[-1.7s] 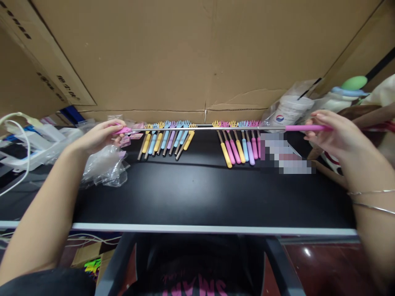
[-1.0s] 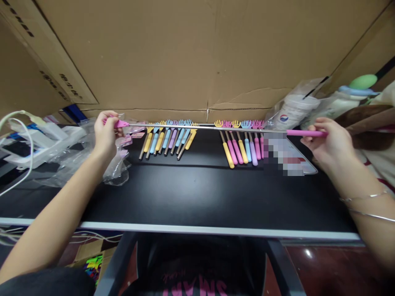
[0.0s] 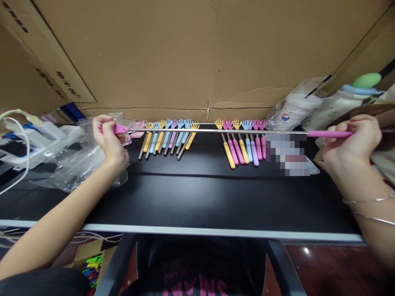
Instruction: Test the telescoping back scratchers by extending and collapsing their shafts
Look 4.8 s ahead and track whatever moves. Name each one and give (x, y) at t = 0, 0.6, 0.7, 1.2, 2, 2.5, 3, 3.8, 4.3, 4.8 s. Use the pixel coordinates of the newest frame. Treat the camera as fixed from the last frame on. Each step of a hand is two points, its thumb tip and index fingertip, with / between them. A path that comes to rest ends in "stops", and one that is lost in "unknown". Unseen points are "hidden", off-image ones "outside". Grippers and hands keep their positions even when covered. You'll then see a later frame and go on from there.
pink telescoping back scratcher: (227, 132) (221, 136) (223, 136) (226, 135) (228, 136) (229, 136) (218, 133) (206, 135) (220, 145) (224, 145)
left hand: (115, 126)/(108, 121) (151, 129)/(142, 127) (153, 130)/(144, 127) (155, 133)/(145, 127) (158, 139)/(146, 129) (156, 136)/(148, 129) (132, 122)/(132, 124) (126, 119)/(126, 122) (171, 152)/(168, 139) (166, 148)/(165, 143)
right hand: (344, 125)/(356, 120) (302, 133)/(306, 129) (305, 133)/(308, 128) (309, 132)/(312, 128) (313, 131)/(315, 127) (312, 134)/(316, 128) (293, 131)/(294, 128) (282, 138)/(279, 140) (278, 139)/(276, 143) (279, 143)/(275, 144)

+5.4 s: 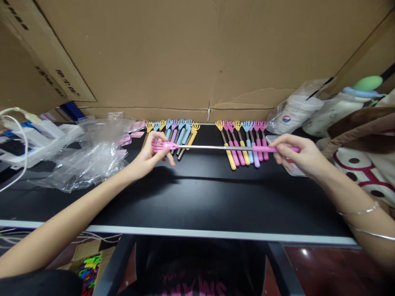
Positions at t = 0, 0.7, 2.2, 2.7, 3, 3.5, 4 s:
pink telescoping back scratcher: (225, 148) (225, 162) (219, 163) (219, 161) (218, 161) (218, 160) (220, 156)
left hand: (170, 149)/(166, 144) (185, 173)/(189, 160) (184, 165)/(188, 161) (185, 165)/(187, 159) (186, 164)/(187, 158) (181, 160)/(184, 158) (169, 157)/(174, 155)
right hand: (273, 147)/(269, 148) (255, 158)/(249, 161) (246, 167)/(243, 160) (249, 165)/(244, 159) (248, 166)/(243, 161) (252, 164)/(244, 159) (266, 162)/(261, 164)

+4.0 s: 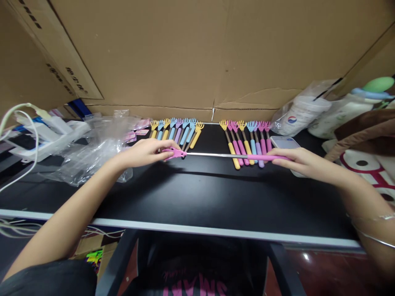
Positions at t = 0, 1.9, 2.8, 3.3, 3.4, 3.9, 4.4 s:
pink telescoping back scratcher: (225, 155) (227, 135) (220, 130) (220, 129) (224, 132) (220, 136) (217, 138)
left hand: (174, 154)/(179, 154) (122, 130)/(125, 132) (127, 123)/(127, 122) (126, 119)/(127, 117) (131, 122)/(131, 122) (147, 129)/(145, 132) (152, 134)/(148, 131)

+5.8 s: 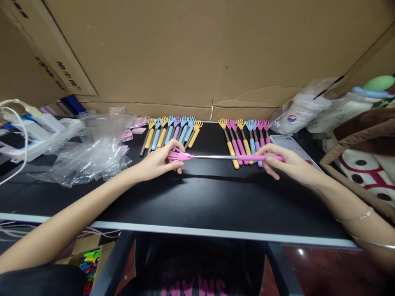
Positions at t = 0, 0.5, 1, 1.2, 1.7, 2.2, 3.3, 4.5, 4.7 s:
pink telescoping back scratcher: (225, 157) (223, 158) (222, 162) (222, 163) (225, 159) (226, 155) (224, 158) (229, 145) (230, 142)
left hand: (185, 163)/(183, 155) (189, 163)/(187, 155) (190, 163)/(185, 157) (190, 166)/(189, 158) (187, 164)/(187, 157) (181, 159)/(181, 153) (183, 159)/(181, 152) (166, 148)/(164, 143) (153, 145)/(154, 142)
right hand: (262, 158)/(255, 158) (255, 163)/(247, 161) (252, 168)/(247, 164) (254, 168)/(247, 163) (260, 165)/(253, 161) (269, 160)/(264, 157) (262, 164)/(257, 158) (292, 147)/(285, 146) (304, 146)/(297, 146)

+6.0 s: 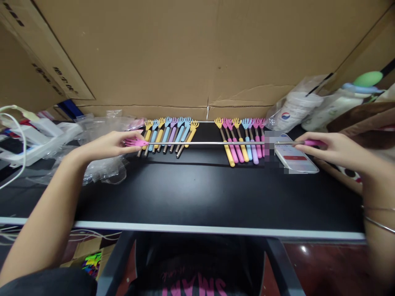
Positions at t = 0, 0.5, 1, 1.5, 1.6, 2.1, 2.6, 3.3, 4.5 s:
pink telescoping back scratcher: (223, 143) (222, 144) (221, 139) (219, 140) (219, 141) (219, 140) (217, 143) (218, 149) (221, 140)
left hand: (143, 148)/(144, 145) (144, 147)/(144, 143) (139, 142)/(137, 140) (138, 143)/(136, 140) (139, 143)/(136, 140) (140, 143)/(138, 138) (144, 142)/(140, 139) (159, 149)/(155, 146) (151, 142)/(149, 140)

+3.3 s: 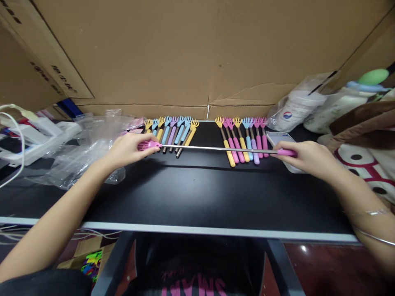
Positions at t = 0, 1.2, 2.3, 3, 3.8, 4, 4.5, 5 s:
pink telescoping back scratcher: (218, 149) (221, 140) (218, 149) (218, 154) (215, 156) (220, 161) (222, 166) (221, 166)
left hand: (159, 148)/(155, 146) (151, 142)/(149, 140) (163, 149)/(160, 147) (171, 154)/(170, 150) (177, 157)/(178, 153) (183, 164)/(188, 159) (189, 171)/(196, 164) (187, 168)/(189, 163)
right hand: (275, 155)/(278, 155) (292, 145)/(290, 143) (283, 149)/(280, 158) (267, 156)/(265, 158) (260, 157)/(261, 164) (254, 162)/(254, 164) (248, 169)/(244, 167) (252, 173)/(245, 171)

